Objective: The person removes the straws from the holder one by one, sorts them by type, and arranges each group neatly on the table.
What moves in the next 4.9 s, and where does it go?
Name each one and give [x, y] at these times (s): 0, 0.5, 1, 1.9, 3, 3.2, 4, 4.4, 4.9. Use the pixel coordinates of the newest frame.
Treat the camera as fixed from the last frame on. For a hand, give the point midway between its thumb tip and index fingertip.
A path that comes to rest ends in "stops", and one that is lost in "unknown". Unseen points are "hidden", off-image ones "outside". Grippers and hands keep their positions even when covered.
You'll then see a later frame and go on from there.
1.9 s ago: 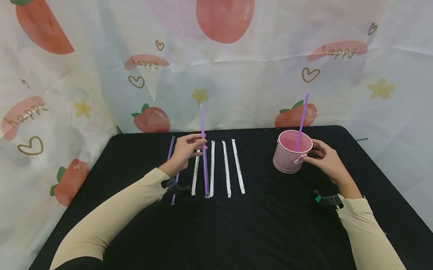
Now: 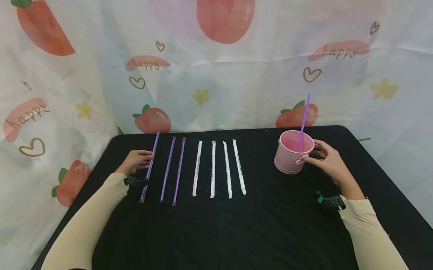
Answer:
left hand: [162, 155] [162, 158] [163, 159] [159, 157] [170, 138] [179, 134] [222, 123] [246, 118] [274, 115]

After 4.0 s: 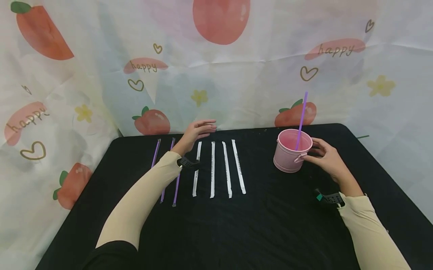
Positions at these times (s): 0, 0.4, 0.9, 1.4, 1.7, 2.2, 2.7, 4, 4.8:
purple bendy straw: [300, 127] [300, 127] [300, 127] [300, 127] [300, 127] [301, 128] [298, 127] [286, 117] [277, 98]
left hand: [221, 124] [245, 118] [272, 115] [294, 115] [303, 119] [310, 119] [310, 122] [296, 108] [285, 86]

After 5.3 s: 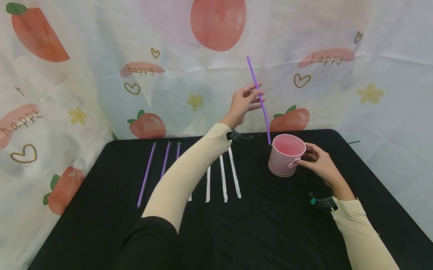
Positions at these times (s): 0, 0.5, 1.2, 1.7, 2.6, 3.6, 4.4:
purple bendy straw: [261, 100] [243, 122] [210, 148] [188, 155] [150, 162] [132, 171] [130, 175]
left hand: [268, 88] [252, 109] [221, 135] [197, 141] [161, 148] [144, 158] [142, 163]

